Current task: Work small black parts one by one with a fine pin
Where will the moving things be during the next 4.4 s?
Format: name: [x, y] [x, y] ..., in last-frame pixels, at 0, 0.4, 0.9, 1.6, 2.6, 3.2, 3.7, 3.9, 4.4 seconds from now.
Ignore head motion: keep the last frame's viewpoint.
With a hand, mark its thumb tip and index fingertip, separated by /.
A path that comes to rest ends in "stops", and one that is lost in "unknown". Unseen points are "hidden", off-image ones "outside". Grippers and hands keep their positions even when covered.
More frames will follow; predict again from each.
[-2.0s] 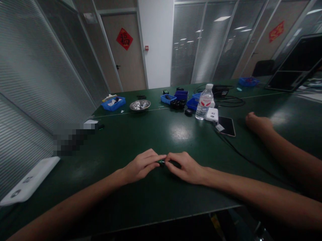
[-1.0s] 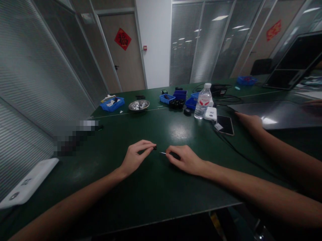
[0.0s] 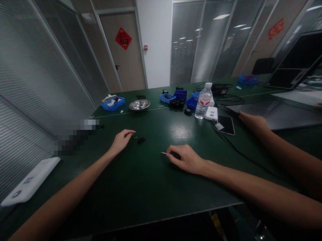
small black plastic part: [141, 141] [138, 139] [100, 137] [93, 138] stops
left hand: [133, 134]/[135, 133] [139, 142]/[141, 138] [101, 139]/[101, 136] [88, 139]/[88, 138] [90, 136]/[91, 135] [91, 138]/[92, 137] [92, 138]/[93, 138] [92, 138]/[94, 137] [92, 141]/[95, 135]

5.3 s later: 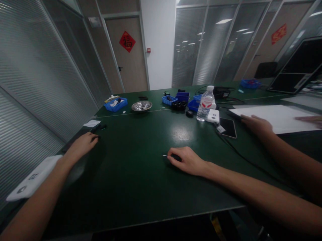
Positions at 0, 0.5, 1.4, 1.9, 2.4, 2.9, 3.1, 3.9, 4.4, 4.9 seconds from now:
fine pin tool with black handle: [172, 157] [172, 157] [172, 157] [172, 157] [172, 157] [172, 156] [172, 156] [178, 157] stops
small black plastic part: [96, 137] [96, 138] [97, 138] [98, 137] [105, 138] [164, 158] stops
left hand: [98, 139]/[98, 137] [98, 139]/[97, 137] [97, 139]/[96, 137] [97, 138]/[97, 138] [104, 139]/[105, 138] [140, 156]/[148, 149] [140, 156]/[148, 151] [153, 172]/[163, 157] stops
right hand: [170, 160]/[169, 160] [170, 160]/[169, 160] [170, 160]/[169, 160] [170, 160]/[169, 159] [170, 160]/[169, 159] [170, 158]/[169, 159] [170, 158]/[169, 158] [178, 161]/[178, 160] stops

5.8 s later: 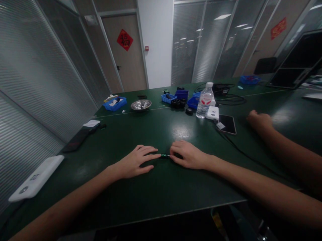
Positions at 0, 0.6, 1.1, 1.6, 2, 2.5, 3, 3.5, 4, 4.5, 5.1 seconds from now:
small black plastic part: [165, 157] [164, 157] [164, 157] [164, 157] [164, 157] [163, 156] [157, 157] [158, 157] [159, 157] [146, 140] [97, 129]
tiny green circuit board: [164, 155] [164, 156] [164, 156] [158, 168] [158, 168] [158, 168] [158, 168] [156, 154] [157, 155] [144, 140] hidden

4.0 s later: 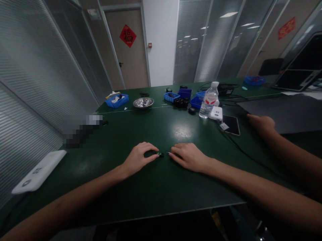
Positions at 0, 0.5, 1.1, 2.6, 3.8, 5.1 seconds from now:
fine pin tool with black handle: [171, 154] [172, 154] [172, 154] [171, 154] [171, 153] [171, 163]
small black plastic part: [161, 155] [148, 138] [99, 126] [101, 124] [108, 127] [160, 164]
tiny green circuit board: [160, 153] [147, 138] hidden hidden hidden [160, 163]
left hand: [158, 156]/[160, 152] [146, 141]/[146, 137] [98, 127]/[96, 124] [101, 125]/[99, 124] [109, 126]/[109, 122] [159, 169]/[165, 164]
right hand: [171, 156]/[174, 157] [171, 155]/[176, 157] [172, 155]/[176, 157] [172, 156]/[176, 157] [172, 156]/[176, 157] [173, 166]/[171, 164]

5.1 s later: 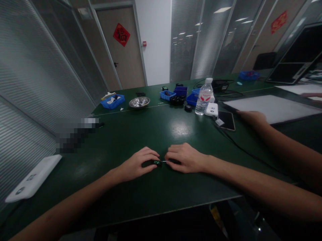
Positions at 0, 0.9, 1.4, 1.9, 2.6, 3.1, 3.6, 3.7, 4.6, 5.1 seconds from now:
fine pin tool with black handle: [168, 161] [167, 163] [166, 164] [165, 163] [166, 162] [166, 157] [171, 151] stops
small black plastic part: [157, 163] [157, 164] [156, 165] [154, 164] [155, 161] [154, 161] [157, 161] [157, 162] [155, 155] [98, 131]
tiny green circuit board: [157, 162] [157, 163] [157, 165] [158, 163] [160, 161] [161, 158] [162, 155] [162, 155] hidden hidden
left hand: [156, 168]/[162, 163] [157, 170]/[162, 165] [158, 170]/[162, 166] [160, 169]/[164, 166] [159, 165]/[161, 161] [159, 167]/[164, 157] [158, 165]/[161, 159] [158, 167]/[161, 161] [153, 158]/[157, 152] [101, 132]/[98, 130]
right hand: [170, 165]/[168, 163] [168, 166]/[167, 164] [168, 167]/[167, 165] [167, 167]/[167, 164] [168, 165]/[168, 163] [168, 160]/[167, 158] [174, 153]/[174, 150] stops

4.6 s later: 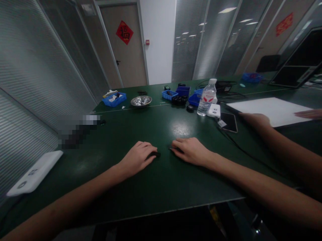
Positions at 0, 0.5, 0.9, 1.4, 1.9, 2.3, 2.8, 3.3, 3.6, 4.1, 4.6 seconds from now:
small black plastic part: [155, 155] [99, 129] [96, 127] [96, 128] [98, 127] [101, 128] stops
left hand: [153, 157]/[157, 152] [102, 130]/[99, 128] [94, 131]/[94, 126] [95, 131]/[93, 133] [96, 126]/[96, 124] [99, 126]/[97, 125] [100, 126]/[97, 125] [101, 127]/[99, 127] [101, 127]/[99, 127] stops

